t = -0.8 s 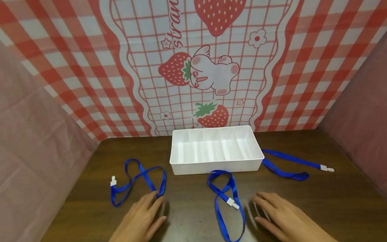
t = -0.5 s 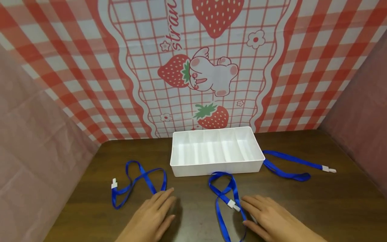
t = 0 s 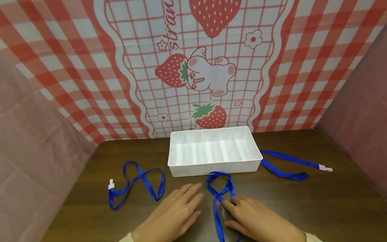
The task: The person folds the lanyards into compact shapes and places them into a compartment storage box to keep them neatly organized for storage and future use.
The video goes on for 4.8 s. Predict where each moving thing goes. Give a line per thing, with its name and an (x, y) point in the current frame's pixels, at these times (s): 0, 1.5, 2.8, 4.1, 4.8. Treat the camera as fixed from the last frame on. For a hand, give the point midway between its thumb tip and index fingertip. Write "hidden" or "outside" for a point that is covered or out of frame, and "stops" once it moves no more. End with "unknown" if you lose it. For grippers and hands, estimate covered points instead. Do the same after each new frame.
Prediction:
blue lanyard with white clip: (221, 202) (219, 202) (215, 199) (226, 189) (219, 186)
left hand: (206, 204) (215, 190) (226, 166) (193, 182) (185, 177)
right hand: (227, 214) (228, 195) (221, 164) (220, 190) (229, 191)

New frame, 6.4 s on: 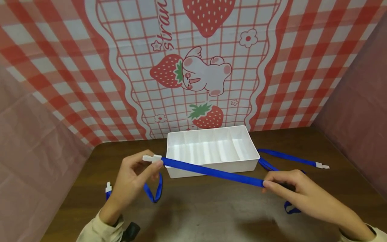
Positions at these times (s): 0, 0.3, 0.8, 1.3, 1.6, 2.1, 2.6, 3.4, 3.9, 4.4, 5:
blue lanyard with white clip: (224, 175) (222, 174) (223, 171) (225, 173) (225, 174) (224, 177) (224, 176) (219, 182) (186, 201) (174, 209) (208, 202)
left hand: (165, 163) (164, 162) (158, 158) (155, 156) (151, 155) (146, 160) (140, 162) (134, 160) (160, 182) (172, 198) (179, 193)
right hand: (270, 188) (275, 189) (294, 192) (309, 198) (315, 200) (317, 195) (325, 189) (317, 202) (267, 211) (182, 189) (194, 193)

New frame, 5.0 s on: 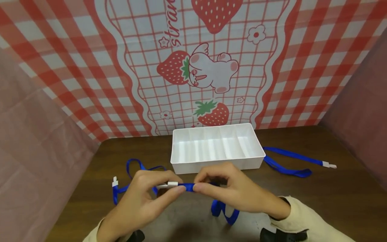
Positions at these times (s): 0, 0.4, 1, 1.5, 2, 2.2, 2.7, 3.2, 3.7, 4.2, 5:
blue lanyard with white clip: (215, 198) (212, 179) (213, 175) (208, 174) (200, 179) (199, 179) (201, 180) (196, 181) (196, 188) (194, 203) (205, 199)
left hand: (187, 189) (166, 168) (162, 162) (149, 162) (136, 170) (133, 170) (136, 168) (122, 181) (122, 192) (118, 208) (152, 183)
right hand: (201, 189) (223, 184) (237, 185) (252, 185) (274, 192) (281, 195) (286, 190) (289, 180) (290, 181) (284, 176) (279, 175)

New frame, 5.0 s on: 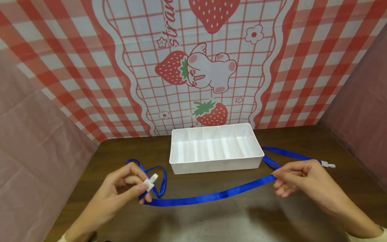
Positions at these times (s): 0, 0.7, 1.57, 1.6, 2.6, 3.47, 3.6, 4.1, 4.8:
blue lanyard with white clip: (203, 199) (205, 201) (209, 201) (210, 201) (212, 198) (215, 187) (216, 186) (214, 180) (212, 181)
left hand: (150, 183) (181, 185) (212, 185) (213, 185) (224, 179) (228, 189) (229, 188) (224, 183) (219, 187)
right hand: (277, 175) (261, 177) (239, 179) (238, 178) (227, 182) (238, 176) (239, 174) (244, 168) (245, 170)

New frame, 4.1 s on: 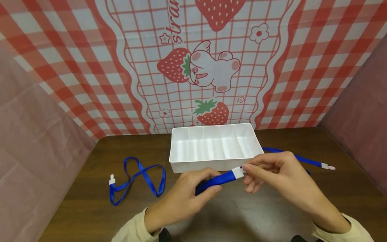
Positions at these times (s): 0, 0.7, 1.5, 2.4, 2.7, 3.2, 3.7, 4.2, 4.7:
blue lanyard with white clip: (216, 181) (214, 182) (215, 180) (213, 184) (216, 186) (218, 188) (218, 189) (219, 204) (218, 214)
left hand: (226, 184) (222, 187) (212, 183) (196, 185) (193, 187) (189, 190) (188, 191) (190, 222) (190, 234)
right hand: (247, 169) (248, 171) (258, 172) (265, 179) (269, 182) (269, 185) (268, 184) (267, 186) (264, 193)

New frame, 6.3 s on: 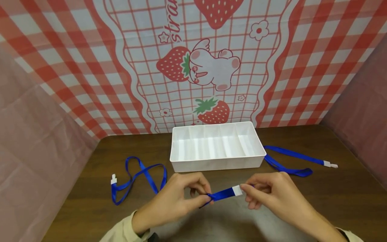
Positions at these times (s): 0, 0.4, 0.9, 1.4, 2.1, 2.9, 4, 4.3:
blue lanyard with white clip: (219, 196) (218, 193) (220, 188) (224, 183) (224, 173) (225, 177) (222, 188) (222, 188)
left hand: (214, 196) (222, 187) (226, 176) (226, 175) (220, 172) (212, 178) (226, 190) (228, 188)
right hand: (246, 190) (236, 187) (229, 180) (229, 180) (242, 170) (246, 174) (239, 181) (236, 181)

